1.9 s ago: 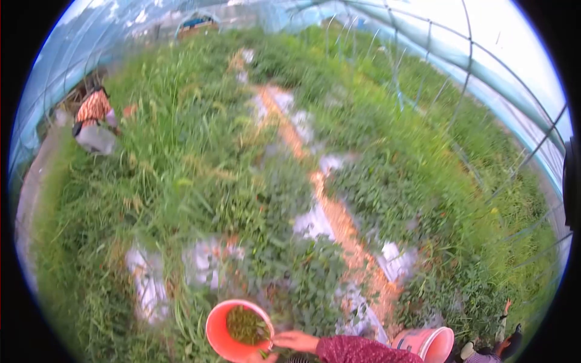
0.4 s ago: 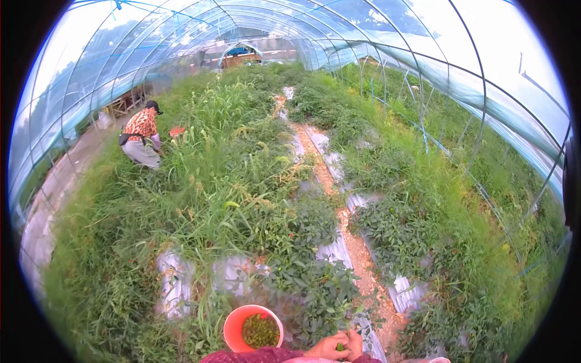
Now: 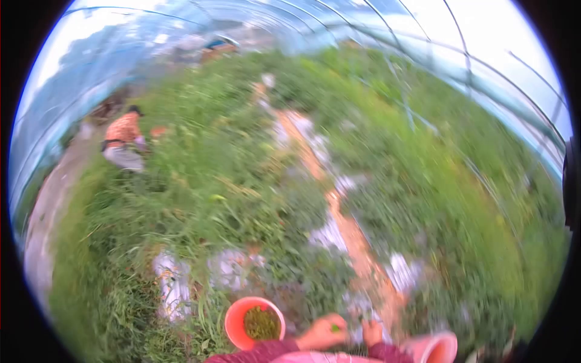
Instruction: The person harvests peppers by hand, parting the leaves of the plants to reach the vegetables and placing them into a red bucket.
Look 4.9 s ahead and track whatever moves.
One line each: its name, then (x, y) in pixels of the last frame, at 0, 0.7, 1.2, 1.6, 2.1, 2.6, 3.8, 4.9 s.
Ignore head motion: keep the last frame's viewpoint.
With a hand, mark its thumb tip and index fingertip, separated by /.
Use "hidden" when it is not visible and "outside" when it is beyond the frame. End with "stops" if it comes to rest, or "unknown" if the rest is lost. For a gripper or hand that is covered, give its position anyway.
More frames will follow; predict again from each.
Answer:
red bucket with green peppers: (255, 323) (255, 323) (255, 323) (255, 323) (265, 323) (260, 323) (355, 284) (355, 284)
left hand: (343, 335)/(340, 331) (292, 322)/(293, 317) (330, 342)/(334, 337) (336, 344)/(341, 339) (310, 322)/(313, 317) (276, 322)/(275, 321) (337, 303)/(335, 301) (327, 295)/(331, 290)
right hand: (361, 321)/(363, 321) (386, 310)/(379, 314) (342, 344)/(341, 341) (337, 351)/(331, 339) (339, 346)/(340, 347) (394, 325)/(397, 320) (329, 313)/(327, 312) (333, 310)/(331, 308)

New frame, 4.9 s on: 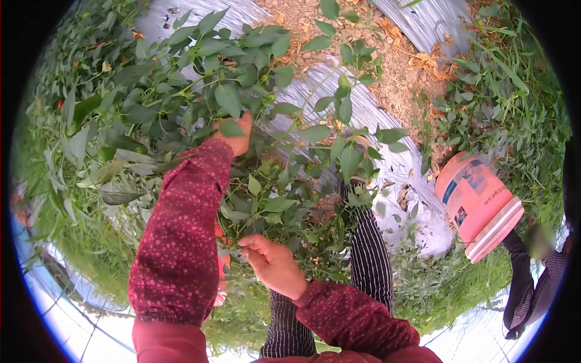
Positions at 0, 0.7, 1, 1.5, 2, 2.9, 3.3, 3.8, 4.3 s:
green pepper: hidden hidden hidden (236, 200) (221, 233) (214, 257) (170, 298) hidden hidden
left hand: (241, 141)/(247, 114) (243, 158)/(248, 141) (242, 118)/(242, 110) (231, 214)/(231, 194) (231, 240)/(228, 220) (232, 257)/(230, 247) (179, 295)/(175, 290) (182, 276)/(178, 268) (183, 206)/(187, 200)
right hand: (248, 253)/(243, 243) (243, 252)/(240, 243) (241, 253)/(239, 243) (248, 241)/(244, 232) (244, 246)/(240, 212) (236, 243)/(227, 232) (239, 251)/(239, 238) (256, 256)/(255, 247) (258, 256)/(251, 244)

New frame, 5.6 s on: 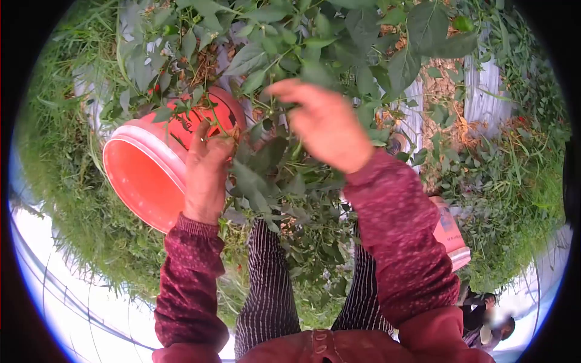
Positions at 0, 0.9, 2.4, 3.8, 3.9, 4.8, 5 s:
handful of green peppers: hidden (306, 221) hidden hidden (257, 201) (323, 178) (304, 254)
left hand: (226, 143)/(213, 124) (246, 134)/(227, 112) (164, 141)/(181, 108) (239, 118)/(234, 89) (237, 119)/(234, 90) (230, 144)/(228, 112) (260, 207)/(239, 157)
right hand: (296, 121)/(281, 103) (295, 225)/(299, 207) (324, 127)/(313, 117) (232, 184)/(247, 167) (230, 214)/(242, 199) (298, 201)/(300, 166) (287, 268)/(289, 249)

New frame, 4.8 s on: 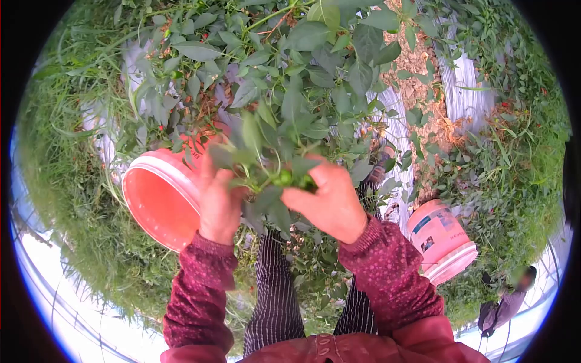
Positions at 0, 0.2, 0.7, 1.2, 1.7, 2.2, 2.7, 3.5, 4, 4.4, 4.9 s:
handful of green peppers: (300, 182) (297, 251) (280, 251) (268, 256) (280, 226) (281, 238) (285, 245) hidden hidden hidden hidden
left hand: (231, 165)/(228, 142) (256, 210)/(239, 174) (274, 255)/(263, 246) (252, 239)/(251, 232) (271, 222)/(266, 214) (274, 247)/(270, 239) (263, 260)/(265, 252) (315, 179)/(318, 175) (325, 165)/(326, 160) (306, 167)/(305, 158) (308, 198)/(304, 183)
right hand: (282, 201)/(282, 175) (283, 263)/(285, 248) (279, 271)/(279, 261) (268, 268)/(254, 253) (270, 237)/(269, 226) (278, 248)/(281, 236) (290, 250)/(290, 239) (282, 267)/(281, 259) (284, 253)/(282, 243) (283, 256)/(282, 248) (284, 261)/(284, 254)

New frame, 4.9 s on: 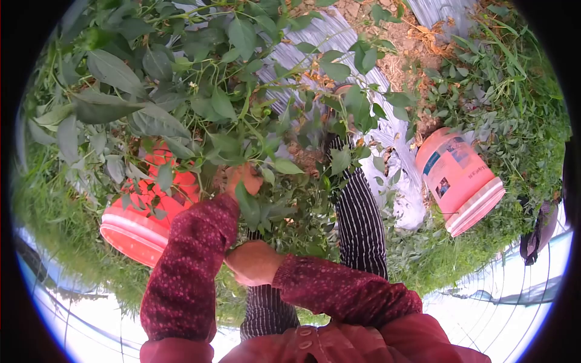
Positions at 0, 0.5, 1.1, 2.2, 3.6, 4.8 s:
left hand: (264, 184)/(257, 167) (266, 171)/(260, 165) (260, 150)/(257, 143) (247, 165)/(255, 164) (258, 145)/(253, 137) (172, 214)/(191, 195)
right hand: (239, 273)/(239, 265) (239, 272)/(237, 262) (232, 264)/(228, 258) (241, 270)/(236, 258) (250, 266)/(247, 261) (211, 242)/(202, 230)

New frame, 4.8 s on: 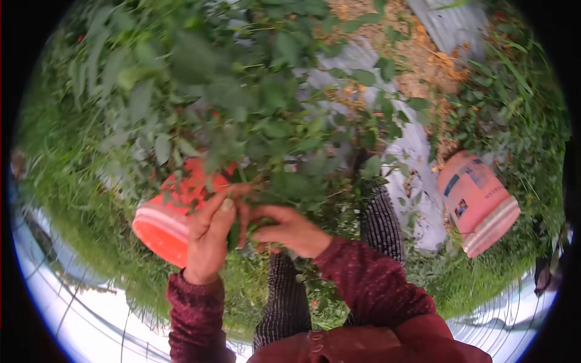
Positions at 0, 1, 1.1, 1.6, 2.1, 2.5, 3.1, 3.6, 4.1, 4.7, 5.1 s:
handful of green peppers: (236, 231) (232, 220) (233, 222) (230, 236) (216, 248) (206, 253) (169, 267) hidden hidden hidden hidden
left hand: (230, 204)/(246, 192) (248, 236)/(216, 207) (249, 240)/(213, 207) (247, 246)/(202, 210) (231, 259)/(196, 229) (220, 262)/(188, 235) (177, 275)/(165, 255) (203, 204)/(204, 193) (251, 157)/(248, 154) (242, 181)/(241, 180) (224, 162)/(230, 159)
right hand: (254, 236)/(245, 226) (235, 214)/(220, 201) (236, 214)/(220, 199) (225, 209)/(202, 208) (214, 217)/(188, 225) (197, 229)/(180, 227) (190, 249)/(188, 232) (222, 267)/(216, 248) (237, 273)/(235, 261) (241, 268)/(239, 258) (246, 265)/(246, 253)

